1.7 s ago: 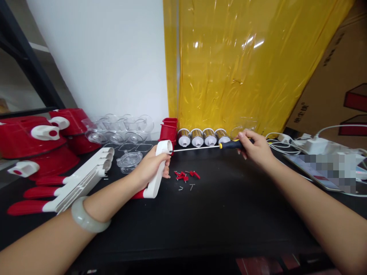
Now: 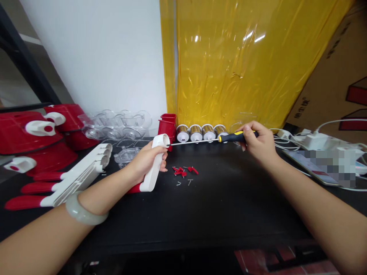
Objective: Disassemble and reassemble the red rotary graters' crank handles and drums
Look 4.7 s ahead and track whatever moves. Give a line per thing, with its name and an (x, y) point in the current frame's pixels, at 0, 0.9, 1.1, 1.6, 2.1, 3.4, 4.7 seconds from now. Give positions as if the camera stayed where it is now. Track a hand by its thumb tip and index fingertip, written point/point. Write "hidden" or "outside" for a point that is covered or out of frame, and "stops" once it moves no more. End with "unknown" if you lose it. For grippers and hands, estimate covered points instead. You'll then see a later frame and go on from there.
black and yellow screwdriver: (216, 140) (213, 141) (213, 140) (212, 141) (212, 143) (210, 143) (208, 141)
right hand: (241, 125)/(239, 134) (236, 130)/(237, 131) (236, 129)/(237, 131) (236, 134)/(236, 131) (234, 130)/(234, 138) (230, 134)/(233, 140) (227, 140)/(229, 135)

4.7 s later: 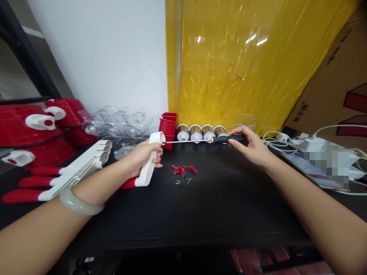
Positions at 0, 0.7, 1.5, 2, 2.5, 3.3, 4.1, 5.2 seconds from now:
right hand: (227, 140)/(229, 136) (225, 134)/(231, 148) (227, 134)/(231, 145) (225, 137)/(229, 141) (231, 129)/(226, 140) (224, 140)/(226, 141) (226, 136)/(228, 143) (227, 141)/(228, 134)

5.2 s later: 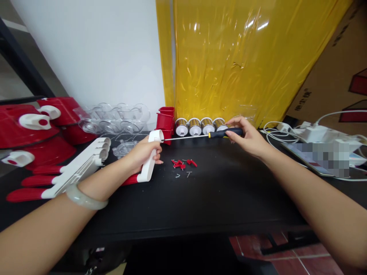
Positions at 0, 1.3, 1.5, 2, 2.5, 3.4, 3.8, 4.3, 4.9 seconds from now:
right hand: (225, 132)/(226, 125) (228, 127)/(229, 130) (226, 129)/(230, 124) (229, 126)/(227, 131) (233, 124)/(229, 128) (226, 128)/(225, 130) (226, 132)/(229, 121) (226, 128)/(227, 130) (229, 127)/(226, 131)

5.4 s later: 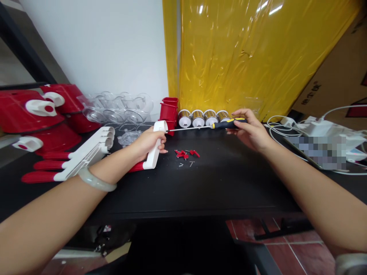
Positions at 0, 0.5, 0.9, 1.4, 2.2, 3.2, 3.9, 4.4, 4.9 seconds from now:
right hand: (234, 118)/(234, 115) (229, 121)/(232, 117) (230, 120)/(231, 120) (241, 111)/(230, 121) (231, 120)/(232, 116) (230, 121)/(231, 119) (234, 117)/(231, 120) (232, 120)/(231, 121) (236, 114)/(233, 118)

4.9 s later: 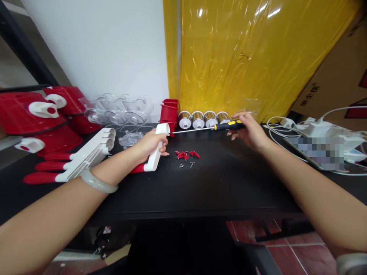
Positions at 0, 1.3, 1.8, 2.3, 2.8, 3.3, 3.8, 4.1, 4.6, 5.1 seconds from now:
right hand: (236, 116)/(233, 119) (234, 117)/(231, 122) (234, 117)/(229, 123) (233, 117)/(229, 124) (232, 120)/(231, 121) (234, 118)/(234, 117) (235, 116)/(237, 117) (235, 114)/(235, 121) (242, 109)/(239, 118) (241, 110)/(239, 119)

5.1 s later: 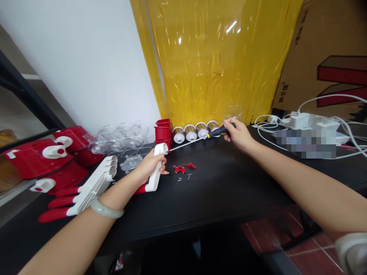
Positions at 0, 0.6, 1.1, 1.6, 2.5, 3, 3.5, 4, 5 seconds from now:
white crank handle with red grip: (154, 171) (154, 171) (154, 171) (154, 171) (153, 171) (153, 169) (154, 171) (154, 174) (157, 153)
left hand: (168, 160)/(164, 152) (167, 160)/(164, 151) (167, 159)/(164, 152) (167, 159)/(164, 152) (166, 159)/(163, 151) (174, 159)/(165, 149) (175, 161)/(166, 152) (175, 167)/(169, 156) (166, 152)/(148, 138)
right hand: (221, 120)/(223, 127) (221, 120)/(223, 127) (219, 124)/(222, 126) (219, 126)/(223, 125) (220, 122)/(222, 126) (220, 123)/(222, 128) (220, 123)/(222, 128) (218, 124)/(221, 129) (229, 114)/(229, 121)

